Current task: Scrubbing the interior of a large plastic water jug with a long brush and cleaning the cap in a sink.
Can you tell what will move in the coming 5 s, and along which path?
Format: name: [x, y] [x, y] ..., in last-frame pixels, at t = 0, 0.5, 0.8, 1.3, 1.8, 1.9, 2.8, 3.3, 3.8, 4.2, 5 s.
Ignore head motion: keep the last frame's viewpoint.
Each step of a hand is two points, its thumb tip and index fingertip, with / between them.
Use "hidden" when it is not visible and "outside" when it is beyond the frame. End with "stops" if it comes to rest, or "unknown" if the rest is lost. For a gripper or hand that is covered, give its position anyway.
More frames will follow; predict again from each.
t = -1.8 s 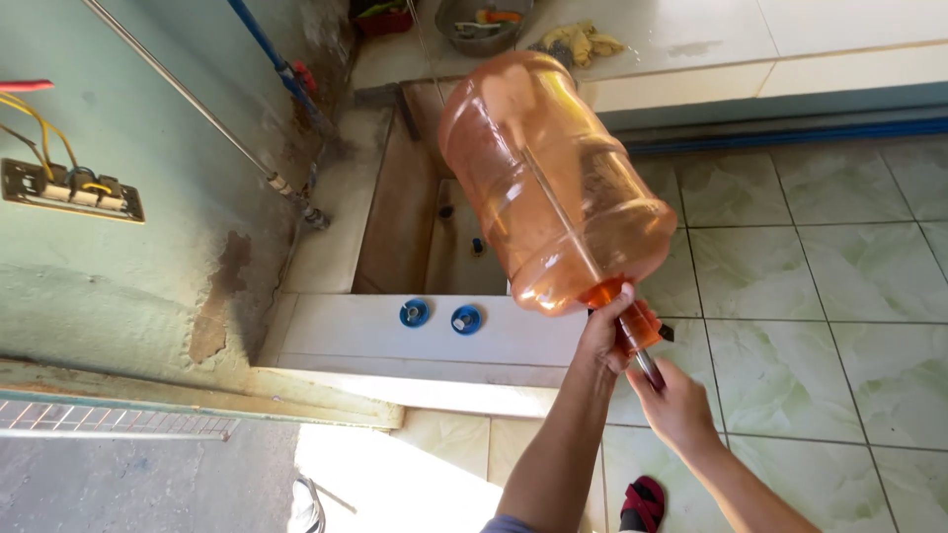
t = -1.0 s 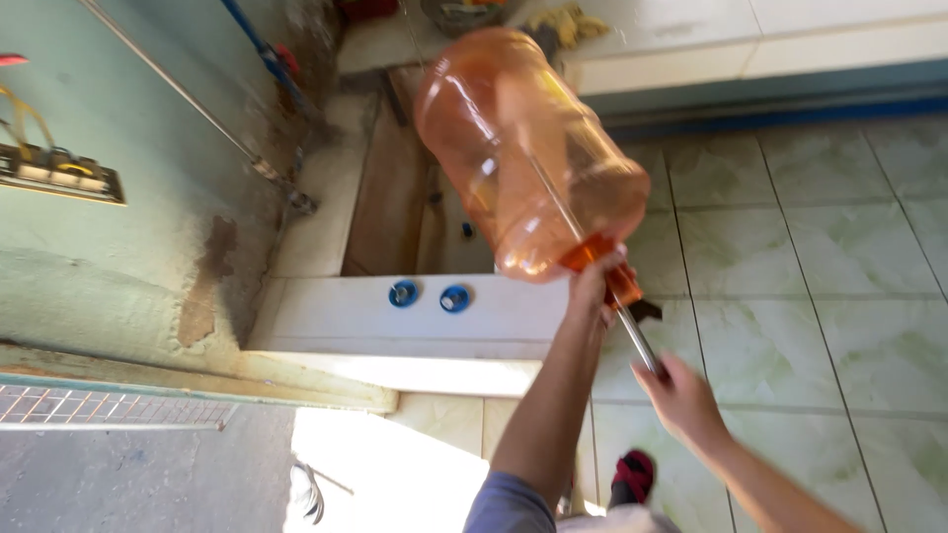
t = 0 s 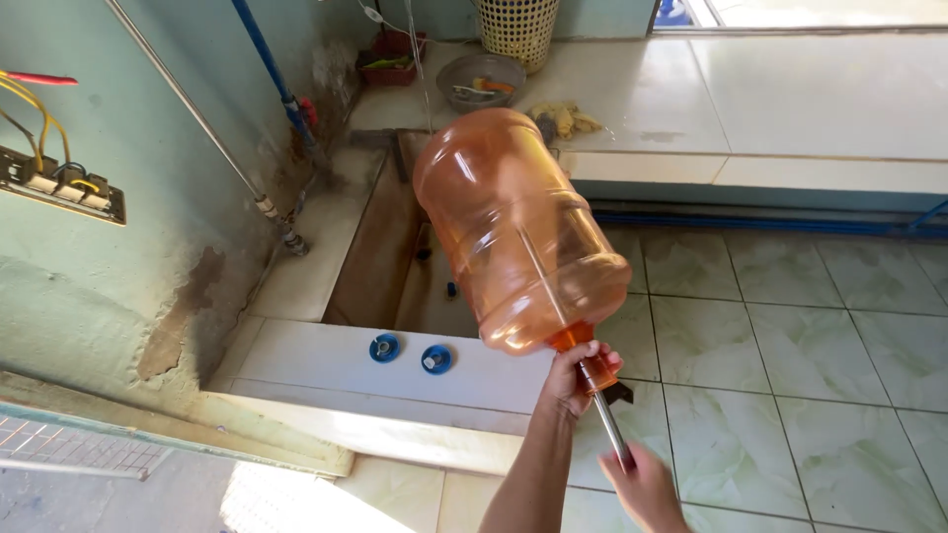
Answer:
large orange translucent water jug: [518, 232] [540, 241] [553, 239] [536, 244] [506, 239] [510, 234] [528, 246] [546, 250] [552, 248] [521, 247] [534, 242]
long metal bottle brush with maroon handle: [572, 348] [572, 327] [617, 397] [635, 419] [620, 388] [610, 399] [616, 396] [614, 378] [607, 409] [605, 397] [602, 378]
left hand: [594, 346]/[601, 346] [610, 343]/[605, 343] [624, 344]/[618, 344] [612, 327]/[612, 333] [592, 311]/[592, 315] [591, 310]/[592, 313] [608, 329]/[603, 334] [628, 346]/[623, 347] [612, 346]/[609, 343] [605, 341]/[603, 340] [614, 343]/[606, 343]
right hand: [601, 457]/[616, 463] [611, 445]/[626, 454] [652, 505]/[661, 508] outside [684, 492]/[705, 525] [663, 504]/outside [678, 489]/[694, 512] [665, 468]/[687, 503] [623, 488]/[632, 527] [648, 502]/outside [651, 469]/[667, 495]

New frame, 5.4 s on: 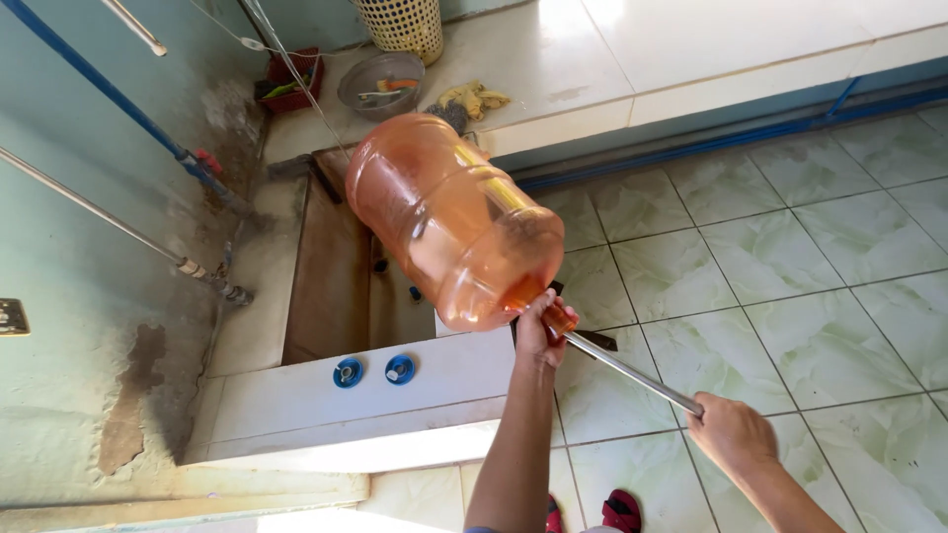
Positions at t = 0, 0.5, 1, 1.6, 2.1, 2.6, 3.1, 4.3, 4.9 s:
large orange translucent water jug: [453, 221] [455, 216] [443, 226] [443, 222] [442, 228] [430, 226] [424, 228] [417, 249] [430, 255]
long metal bottle brush with maroon handle: [585, 345] [575, 340] [598, 335] [582, 338] [580, 331] [617, 327] [606, 344] [638, 337] [651, 385]
left hand: [550, 290]/[551, 292] [545, 291]/[546, 293] [535, 280]/[537, 282] [542, 276]/[541, 280] [546, 282]/[547, 283] [539, 256]/[536, 261] [510, 255]/[519, 259] [489, 254]/[512, 261] [504, 268]/[520, 269]
right hand: [670, 415]/[682, 424] [654, 406]/[669, 419] [705, 395]/[709, 388] [660, 417]/[679, 434] [656, 407]/[676, 425] [723, 406]/[742, 427] [701, 443]/[728, 472] [738, 416]/[765, 427] [783, 484]/[822, 506]

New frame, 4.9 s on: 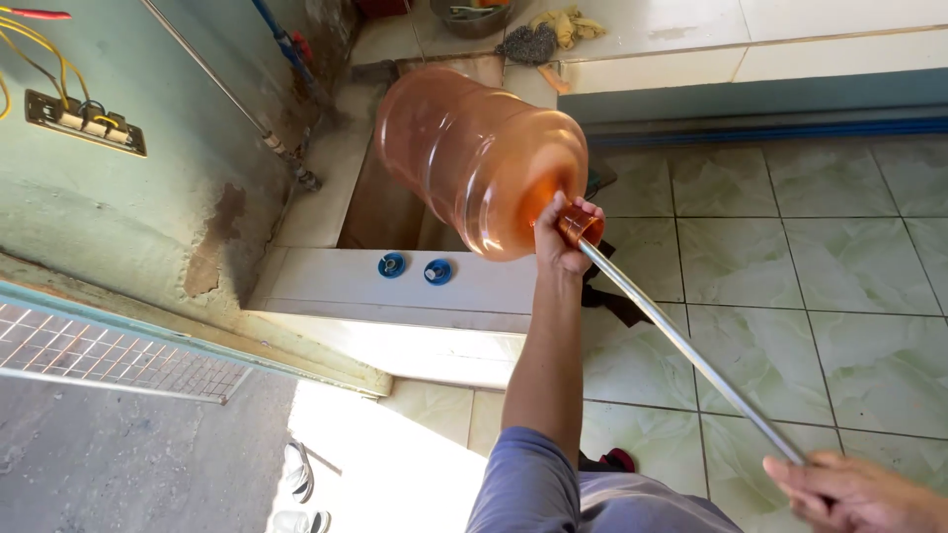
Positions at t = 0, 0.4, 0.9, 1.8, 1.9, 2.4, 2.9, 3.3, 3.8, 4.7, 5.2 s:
large orange translucent water jug: [484, 163] [493, 167] [489, 172] [493, 163] [494, 155] [495, 164] [466, 188] [456, 218] [431, 195] [478, 192] [491, 194]
long metal bottle brush with maroon handle: [674, 338] [687, 322] [663, 332] [670, 342] [677, 331] [693, 309] [658, 281] [439, 305] [370, 253] [405, 232] [455, 299]
left hand: [554, 190]/[570, 195] [559, 176]/[575, 180] [552, 182]/[562, 186] [568, 186]/[575, 190] [567, 185]/[572, 191] [561, 192]/[569, 201] [522, 191]/[533, 194] [443, 238]/[523, 246] [493, 256]/[454, 207] [528, 276]/[501, 224] [513, 270]/[513, 231]
right hand: [781, 453]/[816, 483] [789, 431]/[813, 453] [778, 440]/[795, 449] [779, 466]/[781, 467] [790, 450]/[801, 453] [820, 417]/[829, 424] [783, 373]/[756, 402] [419, 290]/[433, 245] [362, 268]/[400, 263] [417, 272]/[458, 322] [398, 332]/[455, 328]

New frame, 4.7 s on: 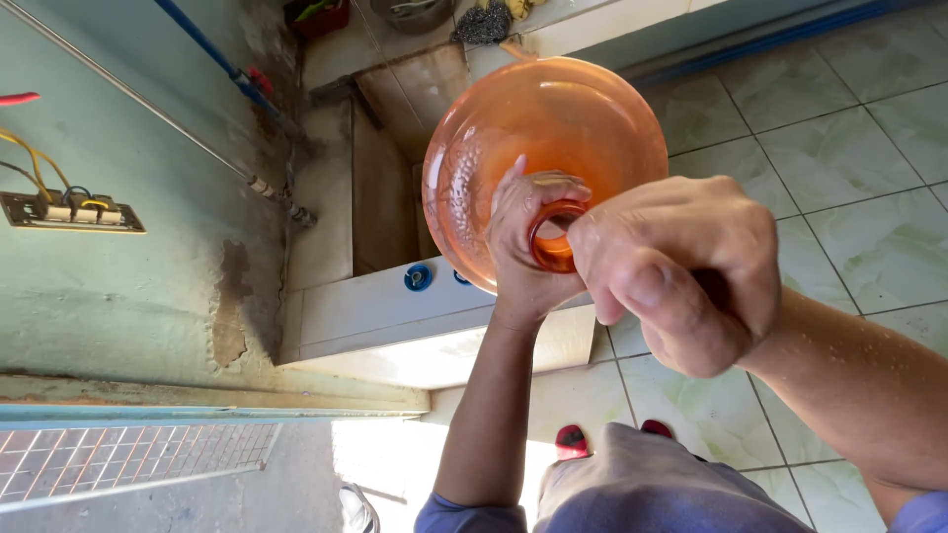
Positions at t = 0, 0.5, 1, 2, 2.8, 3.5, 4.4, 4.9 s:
large orange translucent water jug: [544, 175] [554, 174] [581, 174] [547, 159] [501, 159] [507, 155] [553, 158] [570, 150]
long metal bottle brush with maroon handle: [563, 225] [611, 285] [682, 315] [552, 196] [501, 238] [523, 199] [571, 191] [631, 175]
left hand: [618, 248]/[578, 202] [599, 246]/[585, 206] [661, 254]/[633, 203] [600, 228]/[582, 179] [538, 226]/[519, 189] [559, 221]/[542, 179] [617, 209]/[588, 171] [632, 172]/[602, 152]
right hand: [624, 262]/[634, 309] [561, 338]/[614, 317] [624, 281]/[637, 301] [607, 209]/[593, 245] [447, 208]/[471, 240] [472, 168]/[501, 215] [627, 213]/[615, 241] [690, 127]/[668, 180]

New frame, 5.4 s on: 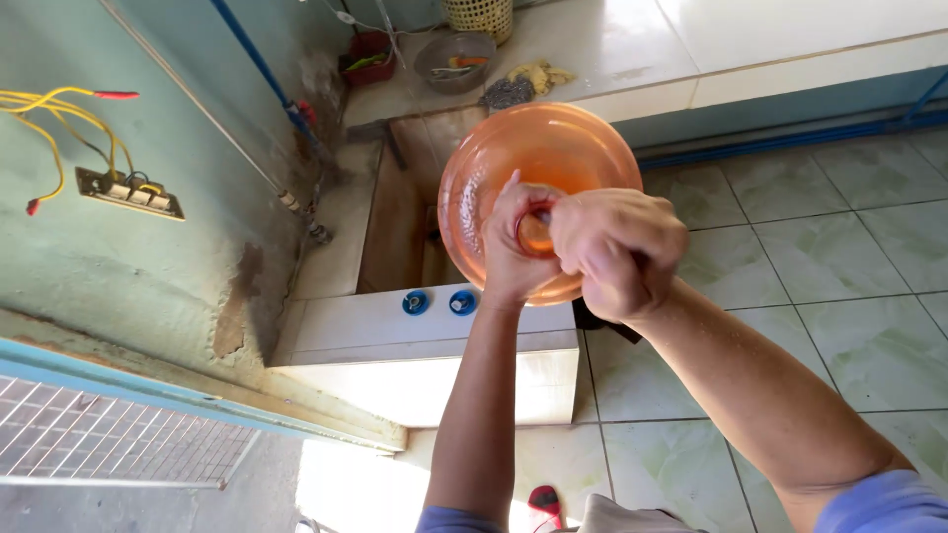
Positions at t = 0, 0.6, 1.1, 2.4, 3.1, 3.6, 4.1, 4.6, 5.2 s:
large orange translucent water jug: [538, 201] [551, 191] [552, 198] [563, 166] [575, 156] [559, 144] [475, 99] [443, 128] [449, 136]
long metal bottle brush with maroon handle: [544, 219] [566, 227] [565, 240] hidden [802, 381] [776, 318] [644, 164] [541, 94] [535, 108]
left hand: [579, 235]/[555, 200] [609, 257]/[583, 210] [608, 259]/[586, 221] [656, 208]/[647, 177] [686, 208]/[697, 188] [655, 193]/[673, 165] [517, 58]/[502, 37] [440, 75]/[419, 77] [434, 111]/[418, 116]
right hand: [572, 230]/[570, 251] [593, 232]/[599, 260] [595, 228]/[588, 250] unknown

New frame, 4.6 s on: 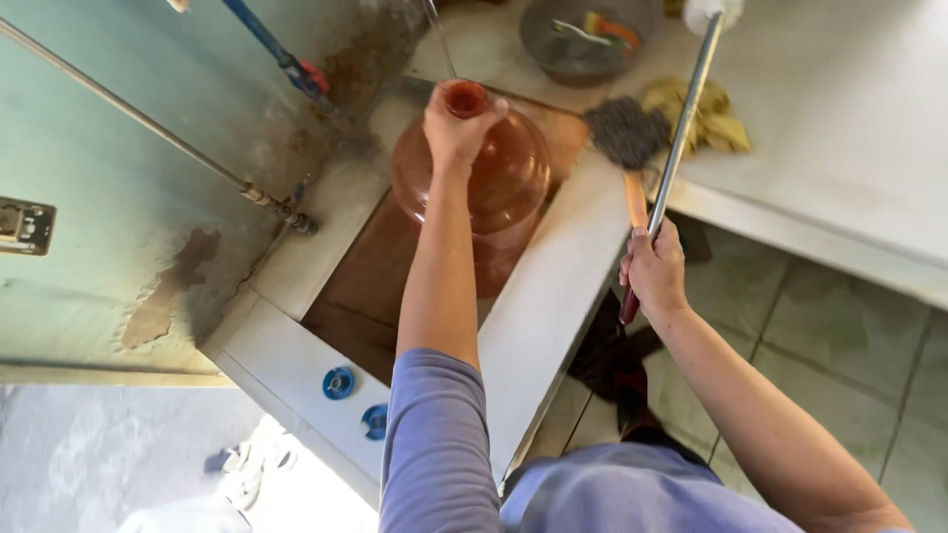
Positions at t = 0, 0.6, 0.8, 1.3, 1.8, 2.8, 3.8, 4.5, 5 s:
large orange translucent water jug: [471, 185] [510, 161] [495, 181] [489, 182] [496, 183] [406, 188] [416, 200] [411, 174] [407, 154]
left hand: [501, 105]/[471, 94] [508, 116]/[484, 113] [501, 144]/[481, 134] [503, 150]/[486, 151] [507, 144]/[487, 145] [298, 284]/[284, 279] [293, 358]/[311, 343] [421, 304]/[420, 293] [433, 268]/[434, 258]
right hand: [637, 227]/[636, 233] [541, 107]/[536, 95] [488, 87]/[481, 103] [463, 132]/[472, 141] [517, 153]/[511, 137] [481, 118]/[483, 129] [486, 122]/[493, 124] [377, 205]/[347, 145] [402, 188]/[333, 108]

